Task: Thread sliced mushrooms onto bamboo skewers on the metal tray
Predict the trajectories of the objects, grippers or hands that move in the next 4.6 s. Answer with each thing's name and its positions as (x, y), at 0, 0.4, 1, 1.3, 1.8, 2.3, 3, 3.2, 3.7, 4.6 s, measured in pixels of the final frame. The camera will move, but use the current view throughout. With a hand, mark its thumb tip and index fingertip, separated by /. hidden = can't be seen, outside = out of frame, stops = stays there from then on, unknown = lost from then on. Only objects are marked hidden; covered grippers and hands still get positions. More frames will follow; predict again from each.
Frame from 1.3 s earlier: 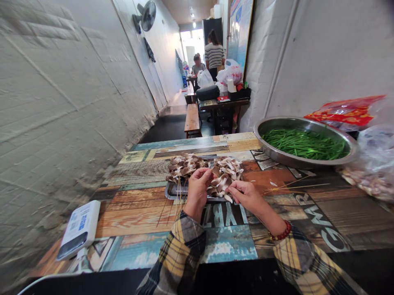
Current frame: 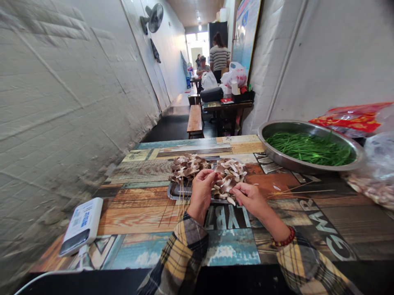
bamboo skewer with mushroom slices: (225, 186) (225, 185) (228, 182) (227, 183) (229, 181) (239, 170) (238, 171) (237, 171) (233, 174) (224, 184)
brown and white mushroom slice: (217, 174) (218, 174) (221, 173) (222, 175) (225, 176) hidden hidden hidden hidden hidden
left hand: (216, 173)/(213, 173) (219, 173)/(217, 174) (221, 173)/(222, 174) (224, 175)/(224, 179) (225, 176)/(224, 180) (215, 173)/(216, 173) (221, 179)/(223, 182) (223, 181)/(224, 183) (222, 179)/(222, 172) (213, 172)/(210, 171)
right hand: (231, 190)/(232, 198) (232, 189)/(233, 197) (233, 186)/(233, 195) (232, 188)/(231, 195) (233, 189)/(229, 191) (246, 179)/(241, 178) (244, 179)/(239, 180) (243, 179)/(237, 181) (241, 180)/(236, 182) (233, 190)/(228, 194)

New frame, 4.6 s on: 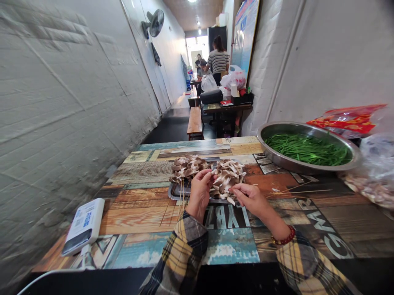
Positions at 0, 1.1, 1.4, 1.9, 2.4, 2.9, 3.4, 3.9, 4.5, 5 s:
bamboo skewer with mushroom slices: (224, 184) (223, 185) (224, 185) (225, 184) (224, 184) (225, 183) (228, 180) (241, 171) (250, 163) (237, 164)
brown and white mushroom slice: (213, 172) (213, 173) (214, 173) (216, 173) (219, 177) (221, 178) hidden hidden hidden hidden
left hand: (213, 172)/(210, 171) (214, 172)/(209, 171) (216, 174)/(211, 171) (220, 176)/(215, 170) (219, 173)/(218, 178) (222, 175)/(221, 178) (217, 172)/(220, 173) (219, 178)/(223, 178) (223, 178)/(225, 178) (218, 189)/(219, 187)
right hand: (233, 190)/(228, 194) (231, 191)/(228, 195) (232, 191)/(228, 195) (232, 189)/(230, 194) (231, 191)/(228, 194) (232, 190)/(229, 195) (236, 187)/(233, 192) (247, 178)/(243, 181) (255, 168)/(250, 172) unknown

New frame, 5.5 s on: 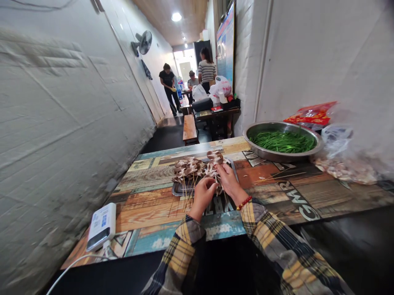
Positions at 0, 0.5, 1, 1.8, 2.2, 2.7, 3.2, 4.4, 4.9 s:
bamboo skewer with mushroom slices: (216, 161) (228, 164) (225, 165) (218, 176) stops
brown and white mushroom slice: (217, 184) (221, 183) (213, 169) (208, 166) (208, 168) (207, 168) (208, 167) (208, 168) (210, 169)
left hand: (215, 184)/(216, 182) (218, 185)/(218, 187) (216, 172)/(213, 174) (207, 166)/(208, 165) (207, 167)/(206, 166) (206, 167)/(205, 167) (207, 167)/(207, 167) (209, 169)/(206, 166) (208, 166)/(211, 168)
right hand: (216, 165)/(214, 167) (230, 167)/(228, 169) (229, 168)/(228, 173) (222, 179)/(222, 185) stops

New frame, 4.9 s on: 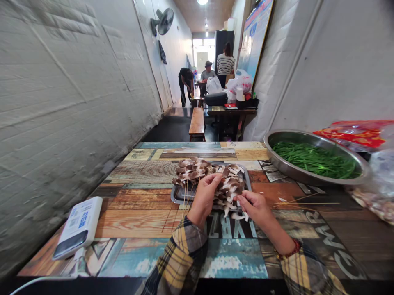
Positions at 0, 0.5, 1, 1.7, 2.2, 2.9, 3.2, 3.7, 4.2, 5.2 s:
bamboo skewer with mushroom slices: (230, 189) (231, 189) (237, 182) (239, 179) (238, 180) (231, 188) stops
left hand: (222, 176)/(224, 177) (227, 180)/(226, 182) (221, 174)/(222, 172) (222, 182)/(225, 179) (220, 175)/(214, 174) (222, 177)/(218, 170) (223, 178)/(219, 171) (220, 176)/(219, 173) (220, 177)/(216, 174) (225, 179)/(223, 171)
right hand: (238, 197)/(235, 204) (239, 197)/(238, 205) (245, 190)/(241, 195) (246, 187)/(244, 195) (246, 188)/(243, 195) (237, 197)/(236, 204) stops

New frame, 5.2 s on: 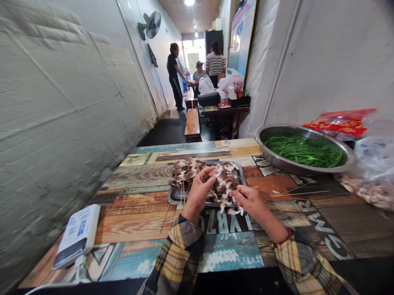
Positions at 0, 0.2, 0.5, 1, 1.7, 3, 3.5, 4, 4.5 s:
bamboo skewer with mushroom slices: (225, 185) (224, 185) (221, 186) (223, 187) (226, 182) (234, 175) (236, 174) (234, 175) (229, 178)
brown and white mushroom slice: hidden hidden hidden hidden hidden (226, 185) (219, 175) (215, 173) (214, 173)
left hand: (218, 177)/(216, 170) (217, 175)/(220, 176) (215, 174)/(216, 177) (218, 176)/(217, 182) (213, 172)/(217, 174) (232, 187)/(230, 185) (220, 179)/(220, 180) (216, 176)/(213, 174) (213, 173)/(212, 170)
right hand: (232, 191)/(230, 198) (231, 192)/(229, 199) (229, 194)/(226, 200) (230, 194)/(227, 200) (234, 188)/(231, 194) (240, 183)/(240, 190) (243, 180)/(241, 187) (241, 184)/(239, 189) (238, 186)/(236, 192)

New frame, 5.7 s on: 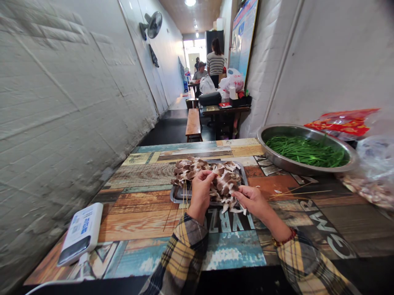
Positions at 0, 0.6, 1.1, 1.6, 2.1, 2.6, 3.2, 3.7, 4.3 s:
bamboo skewer with mushroom slices: (226, 184) (225, 185) (227, 184) (227, 184) (227, 184) (227, 184) (241, 170) stops
brown and white mushroom slice: (215, 172) (215, 173) (216, 173) (219, 174) (220, 174) (222, 176) hidden hidden hidden
brown and white mushroom slice: hidden hidden hidden hidden hidden hidden hidden (235, 193) (222, 179)
left hand: (216, 173)/(213, 174) (215, 173)/(212, 174) (216, 174)/(213, 175) (219, 177)/(217, 179) (219, 173)/(221, 174) (223, 174)/(221, 181) (217, 173)/(217, 171) (237, 197)/(233, 197) (223, 178)/(221, 178)
right hand: (233, 193)/(236, 201) (232, 194)/(235, 201) (233, 192)/(237, 201) (233, 192)/(238, 201) (232, 191)/(235, 199) (232, 192)/(236, 201) (248, 179)/(246, 185) stops

